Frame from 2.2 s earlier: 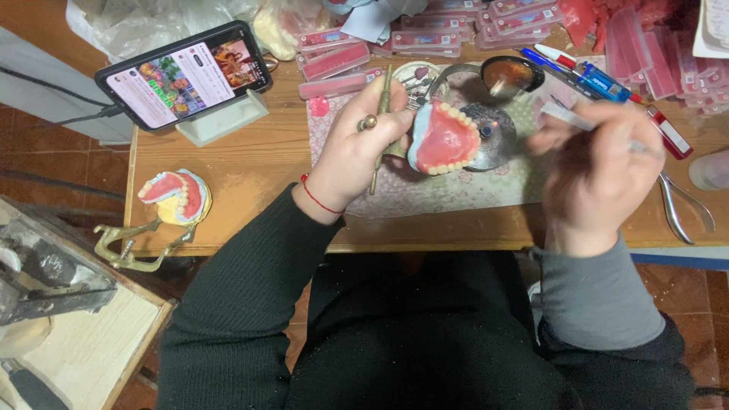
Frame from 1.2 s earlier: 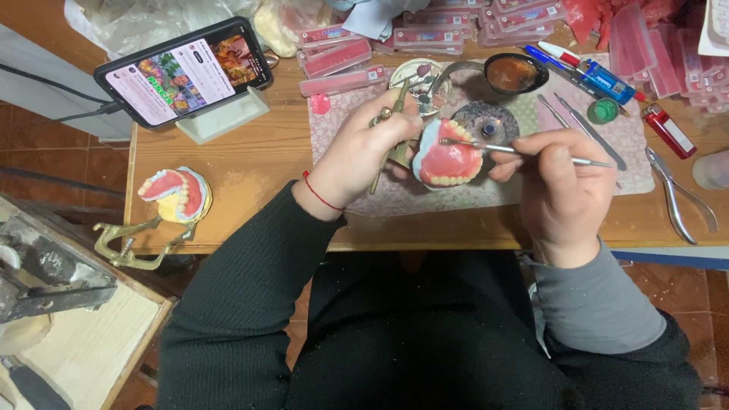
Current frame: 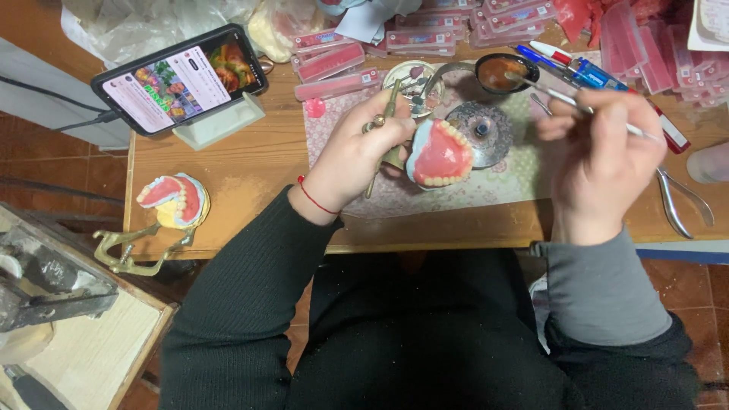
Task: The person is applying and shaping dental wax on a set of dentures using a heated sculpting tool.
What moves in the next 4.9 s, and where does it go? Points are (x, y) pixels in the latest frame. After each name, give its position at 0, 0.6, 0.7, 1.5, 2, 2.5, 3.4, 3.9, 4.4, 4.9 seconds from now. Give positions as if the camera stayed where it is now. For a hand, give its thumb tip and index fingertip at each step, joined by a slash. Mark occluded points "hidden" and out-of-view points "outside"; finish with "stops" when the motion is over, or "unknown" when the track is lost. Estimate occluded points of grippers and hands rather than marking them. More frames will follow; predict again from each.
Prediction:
upper wax denture on brass articulator arm: (429, 150) (418, 163) (417, 168) (416, 174) (416, 171) (426, 153) (428, 150) stops
metal wax sculpting tool: (581, 106) (562, 135) (531, 152) (526, 172) (534, 180) (580, 106) (519, 175) (526, 178) (579, 110) (542, 157)
left hand: (407, 123)/(410, 125) (403, 109)/(408, 133) (408, 110)/(410, 137) (411, 118)/(408, 146) (410, 116)/(406, 144) (413, 120)/(408, 130) (414, 130)/(395, 132) stops
right hand: (609, 114)/(582, 119) (602, 126)/(565, 142) (571, 138)/(536, 152) (541, 167)/(513, 174) (560, 170)/(529, 176) (606, 98)/(576, 110) (548, 179)/(522, 172) (550, 186)/(524, 179) (603, 100)/(575, 105) (576, 155)/(543, 158)

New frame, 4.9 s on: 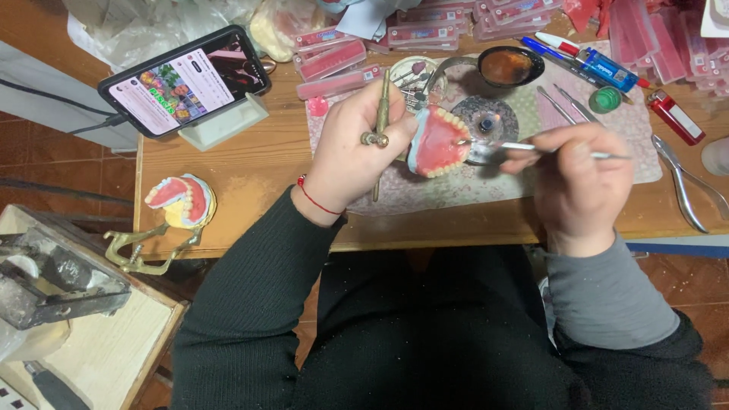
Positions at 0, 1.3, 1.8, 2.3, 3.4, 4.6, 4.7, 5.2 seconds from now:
upper wax denture on brass articulator arm: (428, 141) (446, 107) (451, 106) (450, 108) (435, 122) (437, 124) (436, 124) (435, 118)
metal wax sculpting tool: (544, 149) (595, 91) (562, 130) (563, 137) (590, 110) (568, 140) (568, 141) (594, 88)
left hand: (412, 123)/(388, 127) (438, 153)/(397, 114) (441, 170)/(405, 129) (442, 170)/(406, 130) (443, 189)/(391, 155) stops
right hand: (579, 146)/(546, 151) (626, 86)/(594, 87) (591, 138)/(560, 128) (588, 149)/(556, 140) (620, 102)/(582, 113) (597, 143)/(566, 141) (599, 141)/(567, 141) (624, 77)/(590, 93)

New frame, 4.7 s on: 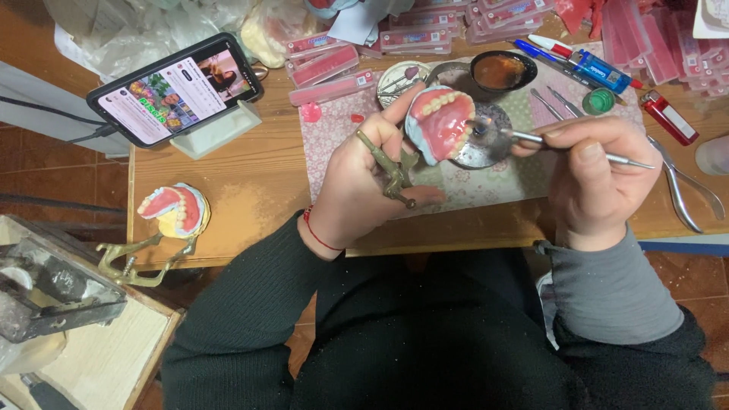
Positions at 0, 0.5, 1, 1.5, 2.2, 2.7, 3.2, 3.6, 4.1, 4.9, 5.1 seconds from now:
metal wax sculpting tool: (560, 143) (586, 90) (547, 144) (538, 164) (528, 165) (586, 94) (588, 109) (536, 148) (534, 166) (516, 178) (515, 172)
left hand: (439, 195)/(387, 161) (437, 193)/(387, 158) (439, 193)/(389, 157) (436, 192)/(386, 155) (427, 190)/(381, 151) (431, 190)/(384, 147) (432, 190)/(388, 150) (431, 189)/(386, 147) stops
right hand: (592, 144)/(560, 143) (615, 79)/(582, 95) (578, 149)/(548, 145) (565, 166)/(541, 156) (552, 184)/(536, 166) (618, 93)/(582, 100) (623, 101)/(578, 106) (568, 159)/(534, 154) (562, 174)/(533, 164) (543, 189)/(519, 168) (529, 182)/(512, 160)

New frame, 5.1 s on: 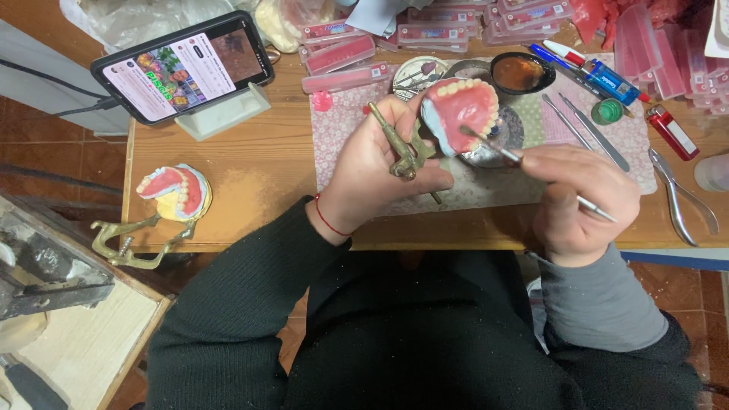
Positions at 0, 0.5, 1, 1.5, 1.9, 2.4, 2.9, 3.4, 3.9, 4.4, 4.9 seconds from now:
metal wax sculpting tool: (538, 175) (612, 106) (608, 100) (554, 139) (561, 145) (611, 96) (612, 106) (553, 134) (548, 154) (610, 112) (606, 96)
right hand: (555, 186)/(534, 163) (633, 122)/(598, 115) (647, 98)/(607, 103) (583, 143)/(549, 145) (588, 150)/(554, 145) (643, 98)/(607, 104) (650, 99)/(606, 111) (586, 130)/(550, 138) (589, 149)/(551, 156) (654, 108)/(609, 112) (652, 91)/(608, 103)

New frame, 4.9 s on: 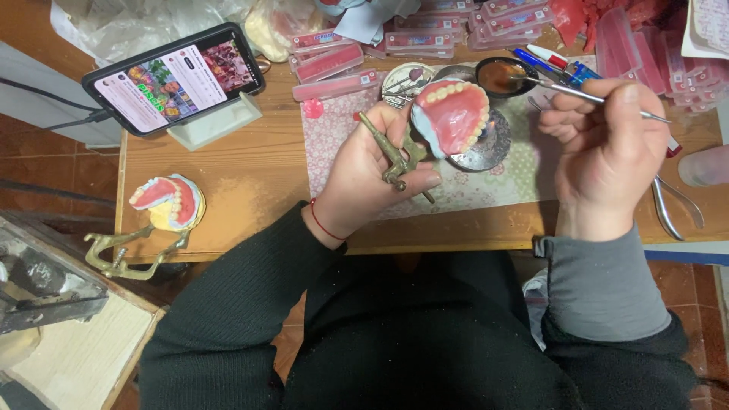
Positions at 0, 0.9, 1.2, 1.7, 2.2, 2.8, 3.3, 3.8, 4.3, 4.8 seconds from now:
metal wax sculpting tool: (589, 98) (539, 167) (544, 168) (545, 183) (542, 189) (530, 171) (532, 171) (536, 173) (576, 146) (561, 143)
left hand: (433, 179)/(399, 144) (436, 182)/(399, 145) (436, 181)/(399, 145) (436, 182)/(396, 145) (436, 182)/(398, 144) (436, 180)/(402, 140) (433, 178)/(399, 139) (432, 178)/(398, 138) (427, 176)/(396, 134) (421, 189)/(412, 156)
right hand: (632, 93)/(591, 105) (575, 166)/(541, 166) (575, 172)/(543, 166) (572, 191)/(545, 172) (561, 200)/(542, 176) (567, 184)/(533, 174) (574, 178)/(538, 175) (577, 179)/(543, 177) (606, 139)/(575, 146) (584, 131)/(554, 137)

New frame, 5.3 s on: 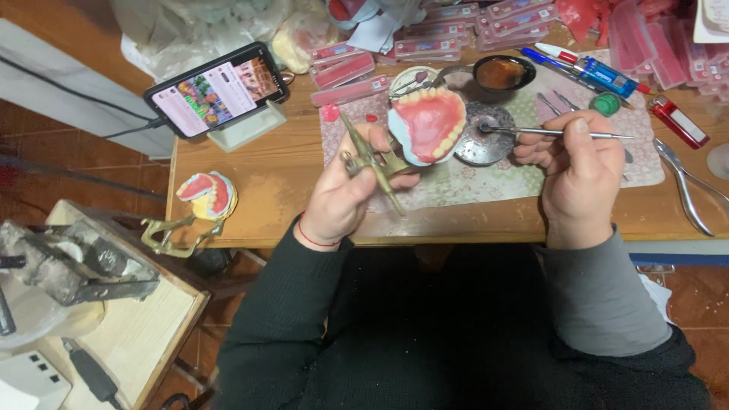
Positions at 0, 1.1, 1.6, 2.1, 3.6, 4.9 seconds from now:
upper wax denture on brass articulator arm: (417, 132) (373, 188) (370, 181) (382, 170) (405, 148) (401, 151)
metal wax sculpting tool: (555, 132) (553, 132) (552, 132) (555, 132) (573, 88) (579, 81)
left hand: (371, 172)/(383, 142) (335, 143)/(386, 156) (336, 144)/(384, 150) (362, 125)/(388, 139) (385, 88)/(404, 124) (380, 88)/(402, 123)
right hand: (580, 120)/(555, 133) (575, 128)/(556, 140) (569, 133)/(553, 140) (572, 128)/(554, 138) (599, 84)/(575, 96) (610, 79)/(581, 92)

